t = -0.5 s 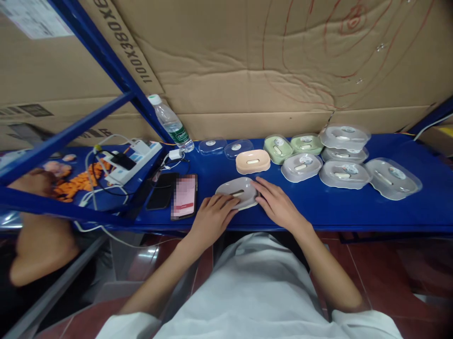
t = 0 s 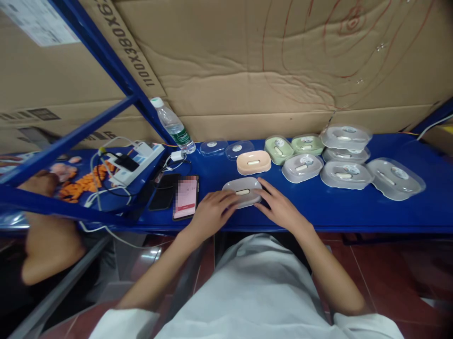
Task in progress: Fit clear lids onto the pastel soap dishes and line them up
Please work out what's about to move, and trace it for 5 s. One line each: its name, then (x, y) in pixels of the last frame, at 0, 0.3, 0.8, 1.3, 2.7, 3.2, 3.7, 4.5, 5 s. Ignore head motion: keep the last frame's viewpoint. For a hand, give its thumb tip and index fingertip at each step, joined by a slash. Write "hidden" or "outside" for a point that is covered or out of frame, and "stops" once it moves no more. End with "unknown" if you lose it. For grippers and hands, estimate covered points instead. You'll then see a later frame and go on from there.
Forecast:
grey soap dish: (243, 191) (242, 193) (242, 192) (243, 192) (235, 150) (242, 147) stops
peach soap dish: (253, 162) (253, 162) (253, 162) (253, 162) (253, 162) (256, 171) (248, 187) stops
clear lid with sticker: (239, 150) (241, 148) (233, 151) (243, 169) (235, 147) (242, 143) stops
clear lid with sticker: (213, 147) (213, 147) (213, 147) (213, 147) (213, 147) (213, 147) (213, 147) (222, 165) (229, 170)
left hand: (235, 203)/(241, 196) (235, 163)/(240, 144) (233, 159)/(230, 151) (228, 186)/(231, 171) (227, 156)/(229, 146) (247, 188)/(250, 178) (237, 202)/(240, 193) (226, 178)/(227, 165) (229, 181)/(230, 173)
right hand: (257, 203)/(251, 190) (257, 204)/(251, 190) (258, 203)/(251, 190) (259, 199)/(265, 170) (258, 197)/(257, 178) (263, 193)/(262, 174) (259, 202)/(255, 188) (258, 205)/(258, 197) (262, 202)/(258, 185)

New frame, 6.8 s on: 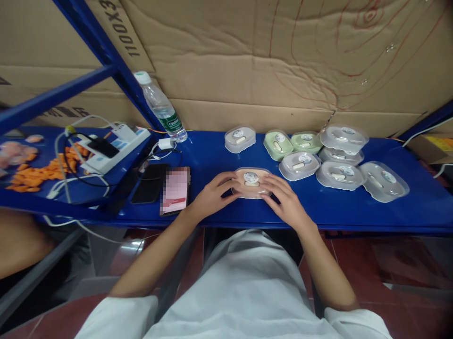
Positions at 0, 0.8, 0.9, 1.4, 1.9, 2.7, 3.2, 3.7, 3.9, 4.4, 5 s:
peach soap dish: (251, 184) (203, 144) (203, 143) (194, 144) (194, 144) (194, 144) (194, 144) (194, 144) (202, 143) (211, 137) (225, 139)
clear lid with sticker: (240, 137) (240, 137) (240, 137) (242, 140) (237, 138) (218, 127) (218, 127) (218, 127) (218, 127) (218, 127) hidden
clear lid with sticker: (251, 180) (205, 141) (205, 141) (202, 141) (202, 141) (202, 141) (203, 138) (191, 137) (195, 140) stops
green soap dish: (278, 145) (278, 145) (278, 145) (275, 145) (262, 152) (264, 143) stops
cream soap dish tray: hidden hidden hidden hidden hidden hidden hidden hidden hidden (222, 135) (239, 137)
left hand: (239, 193)/(241, 187) (211, 172)/(210, 152) (216, 172)/(214, 149) (245, 157)/(241, 136) (230, 142)/(233, 139) (231, 143)/(234, 134) (212, 147)/(202, 133) (208, 139)/(202, 129) (222, 148)/(216, 142) (211, 131)/(216, 138) (222, 131)/(226, 135)
right hand: (264, 197)/(258, 186) (268, 191)/(263, 179) (268, 192)/(263, 180) (272, 147)/(276, 136) (265, 146)/(265, 144) (274, 143)/(270, 141) (251, 160)/(253, 160) (248, 160)/(249, 159) (247, 162)/(249, 161) (246, 165)/(248, 164) (240, 163)/(238, 149)

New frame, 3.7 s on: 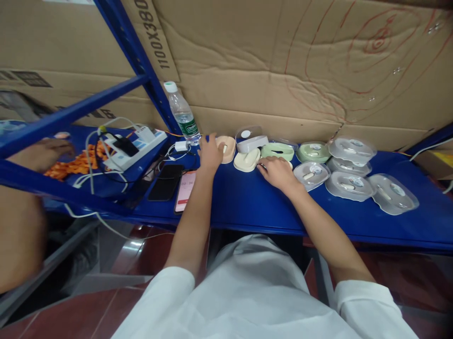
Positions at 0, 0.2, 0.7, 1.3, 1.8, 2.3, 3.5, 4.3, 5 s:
grey soap dish: (252, 144) (252, 144) (252, 144) (252, 144) (252, 144) (252, 144) (252, 144) (286, 155) (238, 134)
peach soap dish: (224, 149) (225, 147) (233, 141) (245, 144) (245, 144) (243, 145) (232, 137) (224, 143) (224, 143)
grey soap dish: (311, 175) (311, 175) (311, 175) (311, 175) (311, 175) (311, 175) (311, 175) (311, 175) (297, 178)
clear lid with sticker: (313, 171) (313, 171) (313, 171) (313, 171) (313, 171) (313, 171) (313, 171) (313, 171) (299, 175)
cream soap dish tray: hidden hidden (234, 141) (250, 143) (264, 142) (255, 144) stops
left hand: (222, 144)/(216, 134) (233, 153)/(228, 146) (225, 136)/(229, 143) (235, 137)/(239, 140) (247, 140)/(250, 142) (244, 142)/(246, 139) (238, 143)/(243, 140) (277, 173)/(283, 164) (251, 149)/(259, 143)
right hand: (259, 165)/(259, 164) (258, 167)/(258, 167) (257, 169)/(258, 169) (251, 167)/(249, 154) (257, 155)/(259, 142) (262, 152)/(257, 152) (264, 150)/(264, 145) (306, 150)/(299, 146) (289, 177)/(289, 160)

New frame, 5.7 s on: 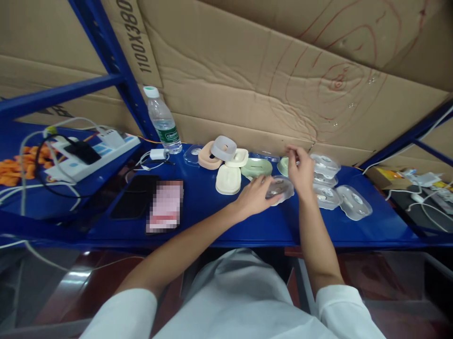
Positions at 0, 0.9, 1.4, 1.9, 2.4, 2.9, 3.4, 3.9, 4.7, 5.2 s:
grey soap dish: (278, 190) (275, 180) (273, 176) (264, 182) (265, 167) (269, 164) (272, 170) (279, 147) (252, 133) (252, 133)
clear lid with sticker: (280, 187) (270, 171) (266, 162) (240, 148) stops
cream soap dish tray: hidden hidden hidden hidden hidden (275, 182) (279, 185) (240, 149) (192, 148) (192, 148)

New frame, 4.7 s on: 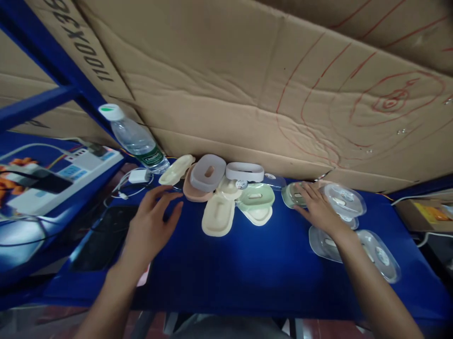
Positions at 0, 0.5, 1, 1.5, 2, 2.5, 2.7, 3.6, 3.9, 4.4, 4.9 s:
green soap dish: (296, 196) (291, 217) (287, 247) (272, 240) (179, 163) (179, 168) stops
clear lid with sticker: (297, 193) (298, 202) (242, 173) hidden hidden hidden hidden hidden hidden hidden hidden
grey soap dish: (328, 244) (328, 244) (328, 244) (328, 244) (328, 244) (328, 244) (328, 244) (306, 253) (285, 265) (271, 259) (267, 227)
clear lid with sticker: (329, 242) (329, 242) (329, 242) (329, 242) (329, 242) (329, 242) (329, 242) (309, 248) (296, 232) (297, 205) (303, 203)
cream soap dish tray: hidden hidden hidden (279, 271) (269, 256) (288, 188) (266, 172) (221, 163) stops
left hand: (181, 203)/(182, 195) (276, 258)/(285, 244) (285, 265)/(288, 251) (271, 263)/(276, 251) (181, 173)/(174, 166) (181, 176)/(177, 165) (179, 185)/(175, 171) (273, 283)/(290, 272) (274, 285)/(285, 273) (267, 280)/(271, 270) (263, 251)/(267, 244)
right hand: (296, 202)/(296, 184) (300, 210)/(297, 196) (249, 178)/(242, 170) (306, 266)/(302, 255) (287, 274)/(273, 268) (291, 202)/(287, 196) (268, 189)/(264, 182) (306, 268)/(307, 242) (297, 242)/(294, 224) (291, 220)/(288, 205) (268, 288)/(262, 272)

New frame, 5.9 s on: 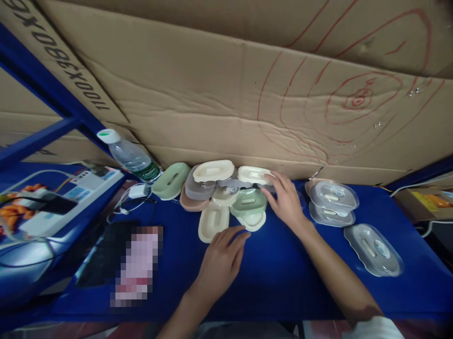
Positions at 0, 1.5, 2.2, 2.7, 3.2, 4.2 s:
grey soap dish: (334, 197) (216, 231) (240, 197) (262, 201) (190, 166) (175, 167)
clear lid with sticker: (335, 194) (239, 171) hidden hidden hidden hidden
grey soap dish with clear lid: (374, 250) (374, 250) (374, 250) (374, 250) (374, 250) (309, 258)
cream soap dish tray: hidden hidden (200, 211) (173, 171) (162, 179) (167, 182)
left hand: (239, 242)/(252, 234) (188, 248)/(195, 227) (179, 224)/(180, 208) (168, 184)/(165, 179) (168, 196)/(159, 182) (272, 297)/(287, 275)
right hand: (265, 190)/(267, 177) (242, 182)/(242, 166) (251, 214)/(241, 205) (269, 220)/(261, 210) (183, 176)/(183, 174) (305, 270)/(302, 250)

